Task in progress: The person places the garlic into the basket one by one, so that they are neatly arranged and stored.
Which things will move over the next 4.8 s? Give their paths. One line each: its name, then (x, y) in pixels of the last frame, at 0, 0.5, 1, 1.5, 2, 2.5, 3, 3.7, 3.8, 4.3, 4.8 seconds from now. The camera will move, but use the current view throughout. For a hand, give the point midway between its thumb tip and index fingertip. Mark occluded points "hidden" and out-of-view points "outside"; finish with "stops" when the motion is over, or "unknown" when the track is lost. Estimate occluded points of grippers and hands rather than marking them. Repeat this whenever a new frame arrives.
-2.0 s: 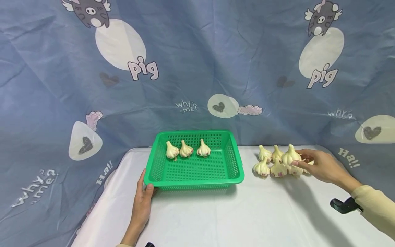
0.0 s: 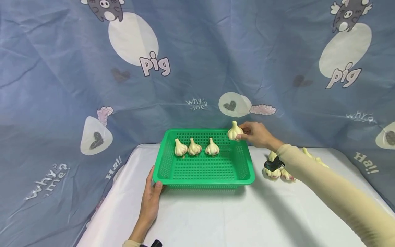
garlic bulb: (235, 132) (226, 136) (226, 142) (225, 146) stops
right hand: (233, 132) (224, 135) (224, 140) (224, 147) (224, 150) (223, 149) (224, 151) (223, 150) (223, 150) (221, 142) (243, 136)

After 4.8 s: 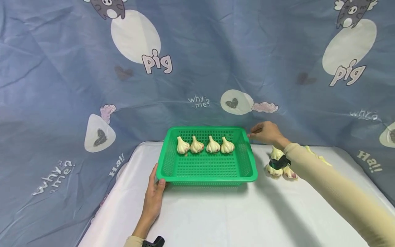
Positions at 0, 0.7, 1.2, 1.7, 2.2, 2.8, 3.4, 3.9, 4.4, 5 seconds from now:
garlic bulb: (273, 170) (273, 170) (273, 170) (272, 169) (272, 169) (272, 170) (272, 167) (272, 153) (263, 138) (237, 130)
right hand: (245, 134) (272, 156) (272, 167) (269, 170) (269, 172) (269, 173) (269, 172) (267, 157) (260, 145) (235, 132)

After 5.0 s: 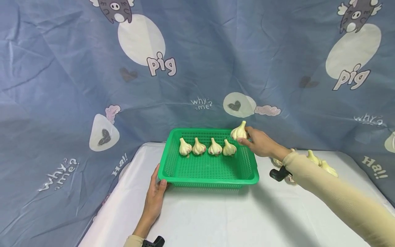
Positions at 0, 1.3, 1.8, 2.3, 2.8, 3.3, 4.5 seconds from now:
garlic bulb: (239, 132) (198, 147) (190, 155) (186, 161) stops
right hand: (237, 134) (194, 147) (187, 155) (182, 161) (181, 161) (181, 162) (191, 153)

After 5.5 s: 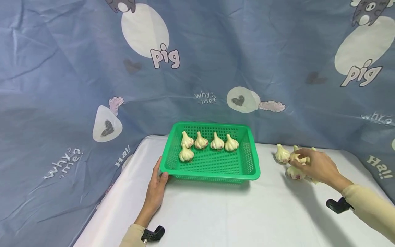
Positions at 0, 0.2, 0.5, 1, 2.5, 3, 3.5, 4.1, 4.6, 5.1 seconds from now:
garlic bulb: (296, 172) (296, 172) (295, 170) (292, 171) (295, 158) (277, 146) (253, 135) (226, 136) (210, 142) (204, 150)
right hand: (288, 159) (295, 164) (292, 170) (291, 172) (294, 161) (277, 148) (252, 138) (225, 138) (209, 143) (203, 151)

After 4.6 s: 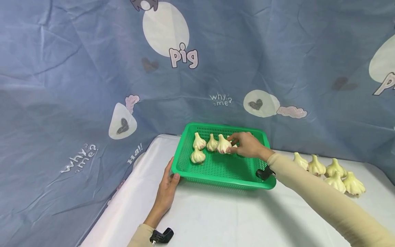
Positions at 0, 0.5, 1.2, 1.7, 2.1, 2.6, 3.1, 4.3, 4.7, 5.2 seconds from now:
garlic bulb: (223, 145) (217, 153) (214, 155) stops
right hand: (223, 146) (215, 153) (213, 156) (211, 156) (211, 157) (227, 147) (289, 144) (327, 181) stops

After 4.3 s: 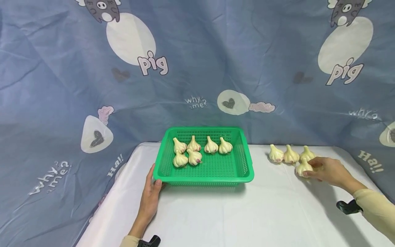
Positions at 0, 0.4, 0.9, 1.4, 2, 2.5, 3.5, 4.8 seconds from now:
garlic bulb: (304, 169) (302, 169) (301, 170) (299, 163) (277, 152) (254, 138) (221, 139) (207, 156)
right hand: (301, 169) (299, 170) (299, 171) (296, 165) (276, 155) (255, 141) (221, 140) (206, 158)

